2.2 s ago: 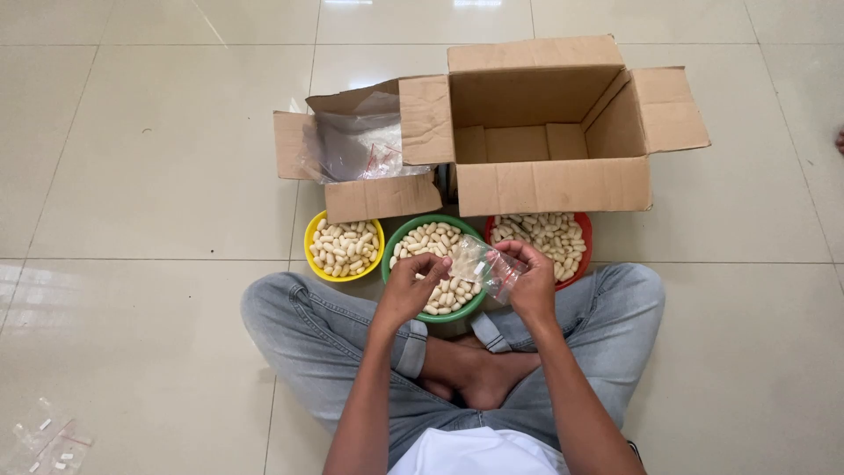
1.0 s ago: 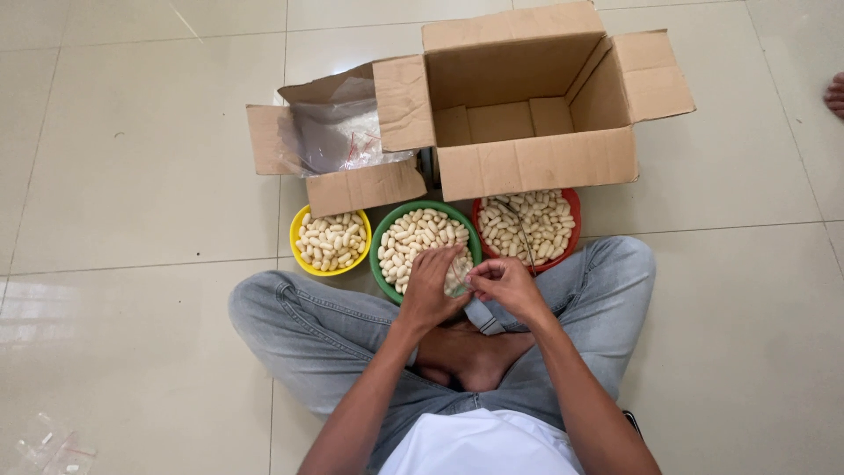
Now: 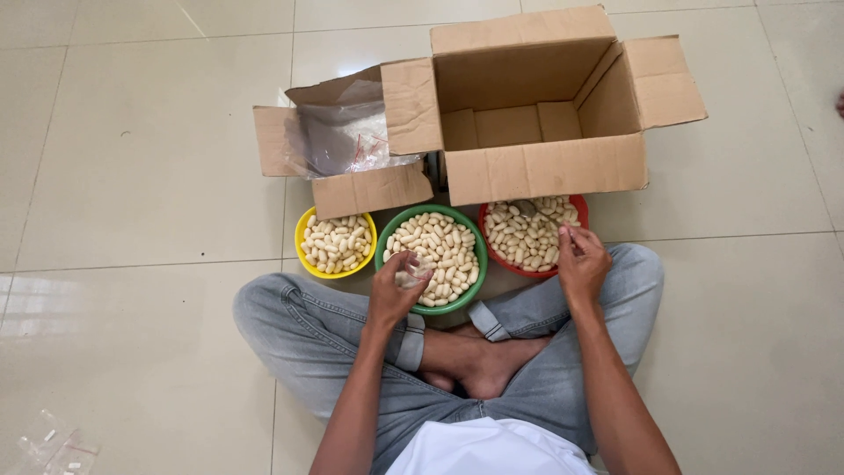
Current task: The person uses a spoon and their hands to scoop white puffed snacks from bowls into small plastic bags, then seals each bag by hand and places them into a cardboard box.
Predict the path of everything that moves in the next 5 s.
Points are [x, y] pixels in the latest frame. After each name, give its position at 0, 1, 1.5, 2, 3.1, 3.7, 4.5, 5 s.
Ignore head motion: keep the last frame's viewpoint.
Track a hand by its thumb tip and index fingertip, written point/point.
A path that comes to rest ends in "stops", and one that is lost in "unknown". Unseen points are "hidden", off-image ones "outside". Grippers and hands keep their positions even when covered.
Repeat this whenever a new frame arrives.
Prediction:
small clear zip bag: [410, 276] [417, 278] [428, 268] [444, 262] [402, 258] [409, 264] [429, 265] [428, 261]
metal spoon: [543, 216] [483, 261] [489, 249] [471, 254] [494, 275] [474, 275] [467, 257] [434, 249]
left hand: [431, 277]/[416, 258] [434, 285]/[417, 257] [441, 277]/[427, 249] [457, 272]/[445, 243] [416, 269]/[399, 237] [420, 278]/[404, 243] [439, 280]/[428, 245] [444, 275]/[429, 239]
right hand: [562, 232]/[562, 224] [522, 254]/[513, 252] [542, 240]/[531, 236] [516, 237]/[505, 236] [534, 271]/[522, 269] [515, 268]/[503, 266] [520, 244]/[509, 243] [506, 249]/[491, 247]

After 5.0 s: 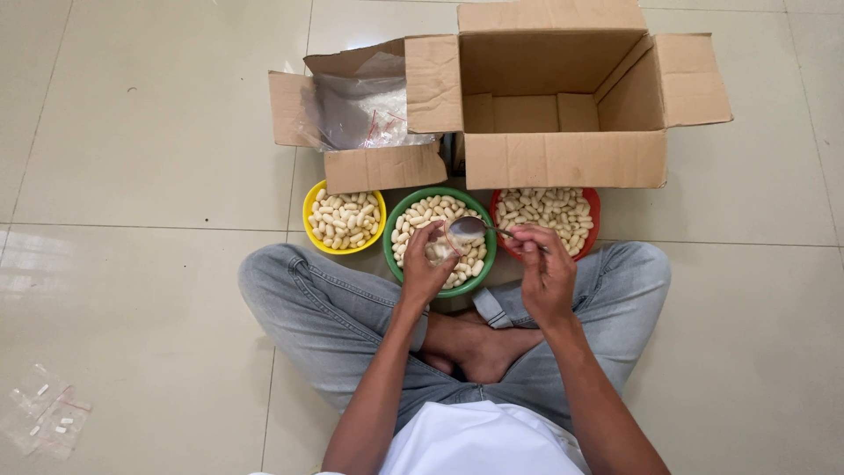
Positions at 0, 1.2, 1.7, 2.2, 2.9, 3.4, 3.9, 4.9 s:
small clear zip bag: [442, 245] [404, 240] [416, 240] [418, 242] [430, 233] [446, 227] [449, 227] [433, 228]
metal spoon: [489, 230] [489, 232] [488, 239] [497, 236] [515, 220] [501, 220] [498, 210] [496, 236]
left hand: [457, 261]/[444, 223] [417, 254]/[402, 220] [422, 261]/[411, 219] [425, 262]/[415, 222] [434, 252]/[427, 211] [455, 248]/[447, 206] [465, 241]/[450, 201] [440, 247]/[422, 211]
right hand: [530, 238]/[514, 235] [510, 236]/[499, 237] [519, 240]/[508, 236] [536, 238]/[524, 233] [561, 219]/[549, 216] [540, 211]/[524, 210] [534, 208]/[518, 207] [519, 235]/[508, 235]

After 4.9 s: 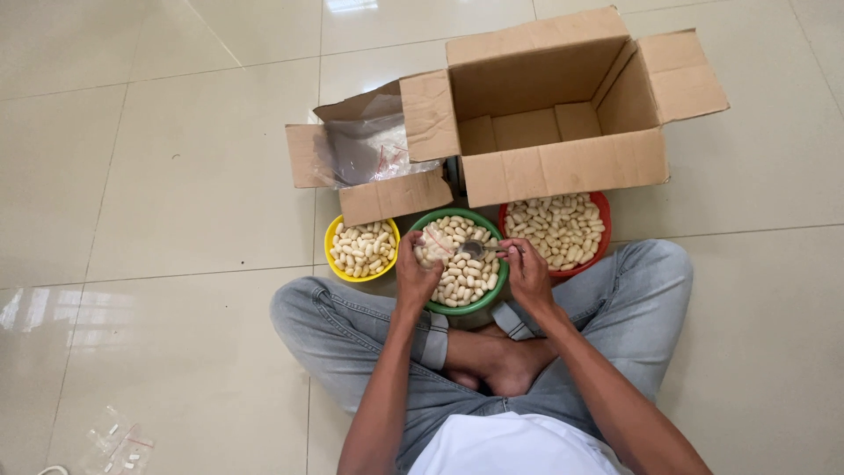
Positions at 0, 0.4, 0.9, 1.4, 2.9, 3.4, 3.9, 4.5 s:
small clear zip bag: [433, 248] [430, 254] [429, 256] [436, 255] [439, 244] [416, 254] [425, 249] [437, 246]
metal spoon: [492, 249] [493, 249] [505, 249] [500, 230] [452, 227] [498, 235] [493, 240] [515, 231]
left hand: [441, 265]/[421, 233] [435, 267]/[421, 240] [434, 265]/[420, 241] [443, 271]/[429, 236] [455, 256]/[434, 221] [433, 259]/[415, 244] [432, 259]/[422, 239] [443, 257]/[438, 241]
right hand: [513, 246]/[503, 247] [520, 244]/[509, 244] [533, 242]/[520, 241] [536, 218]/[523, 218] [481, 225]/[469, 225] [518, 228]/[508, 230] [522, 233]/[511, 230] [552, 220]/[540, 219]

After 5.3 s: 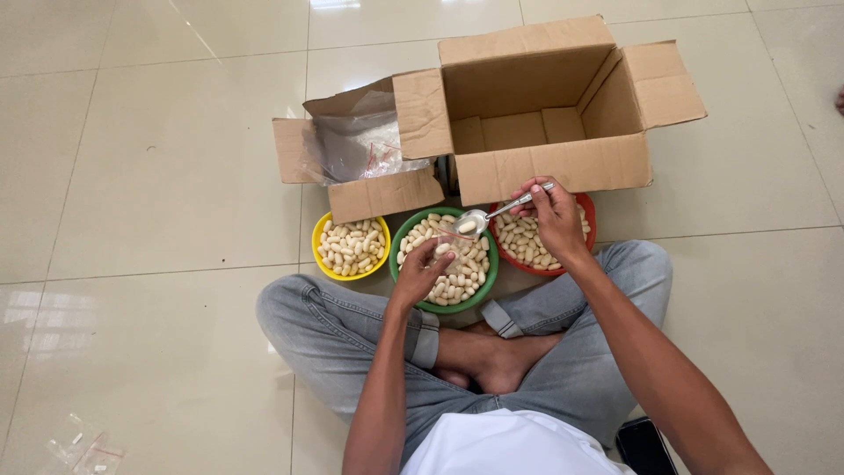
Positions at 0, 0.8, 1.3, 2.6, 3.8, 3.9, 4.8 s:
small clear zip bag: [448, 249] [449, 246] [461, 238] [454, 231] [434, 244] [432, 243] [437, 249]
metal spoon: [500, 211] [506, 209] [499, 212] [492, 190] [496, 235] [497, 236] [493, 210]
left hand: [451, 257]/[450, 239] [450, 251]/[453, 239] [457, 249]/[461, 237] [468, 247]/[460, 223] [450, 260]/[434, 233] [450, 260]/[434, 234] [452, 262]/[443, 250]
right hand: [539, 186]/[525, 188] [549, 182]/[537, 182] [523, 187]/[511, 190] [523, 183]/[507, 184] [512, 232]/[502, 231] [519, 232]/[508, 231] [532, 188]/[520, 191]

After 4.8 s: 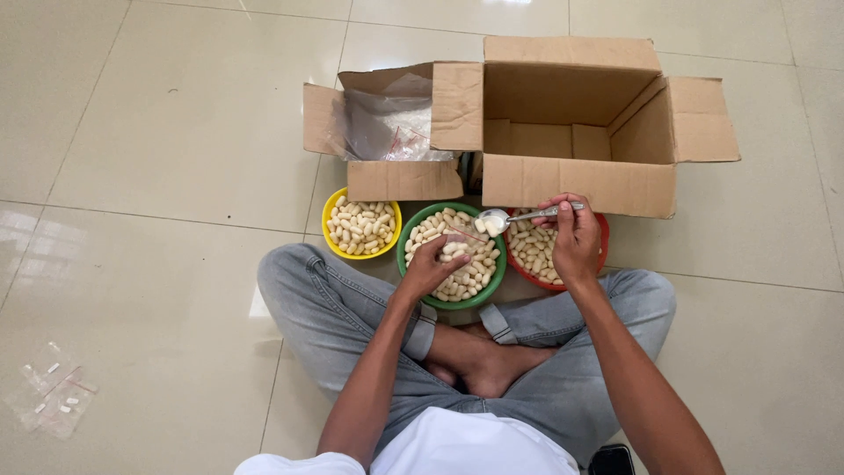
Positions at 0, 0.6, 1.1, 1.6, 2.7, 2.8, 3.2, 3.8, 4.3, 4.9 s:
small clear zip bag: [456, 247] [461, 244] [462, 246] [472, 246] [472, 237] [472, 235] [471, 236] [439, 234] [437, 239] [438, 244]
metal spoon: [524, 216] [525, 214] [520, 217] [512, 214] [504, 204] [502, 201] [506, 207] [518, 239] [504, 247] [505, 243]
left hand: [470, 262]/[462, 248] [472, 254]/[469, 244] [471, 255]/[469, 246] [479, 259]/[477, 243] [482, 254]/[477, 232] [479, 251]/[476, 232] [484, 250]/[478, 229] [451, 238]/[446, 225] [447, 242]/[442, 228] [440, 236]/[447, 232]
right hand: [568, 201]/[554, 202] [571, 198]/[557, 196] [558, 195]/[544, 197] [535, 191]/[522, 192] [521, 196]/[510, 196] [530, 192]/[515, 193] [532, 199]/[517, 199] [547, 236]/[535, 233] [534, 244]/[522, 241] [539, 242]/[526, 240]

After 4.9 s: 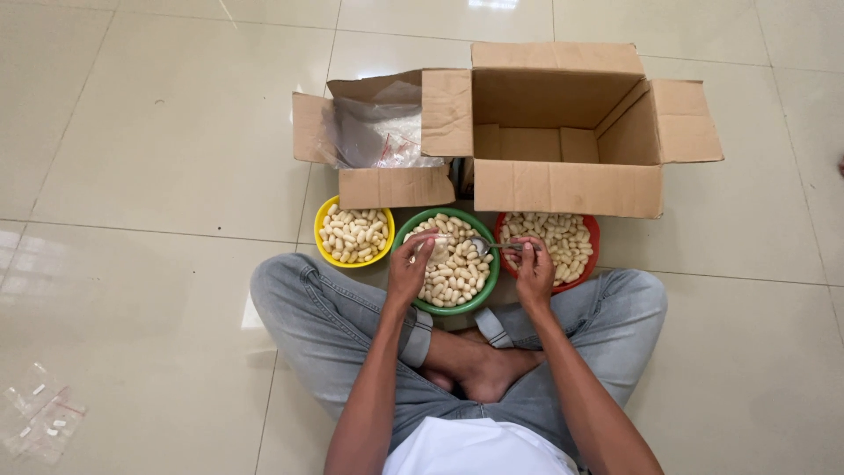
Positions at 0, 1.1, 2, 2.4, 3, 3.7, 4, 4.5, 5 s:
small clear zip bag: [431, 248] [445, 256] [451, 265] [460, 271] [467, 274] [466, 272] [463, 271] [464, 259] [462, 250]
metal spoon: [497, 245] [521, 227] [517, 223] [510, 227] [508, 232] [509, 225] [495, 229] [494, 228] [494, 220]
left hand: [433, 241]/[439, 236] [460, 267]/[451, 248] [470, 259]/[453, 260] [473, 260]/[467, 255] [463, 249]/[468, 265] [459, 251]/[471, 249] [457, 249]/[467, 247] [452, 243]/[464, 232] [445, 234]/[459, 220]
right hand: [531, 244]/[518, 242] [567, 219]/[554, 216] [565, 206]/[552, 204] [553, 204]/[540, 204] [541, 207]/[529, 209] [536, 199]/[522, 200] [512, 215]/[501, 215] [517, 226]/[507, 226] [521, 222]/[507, 223]

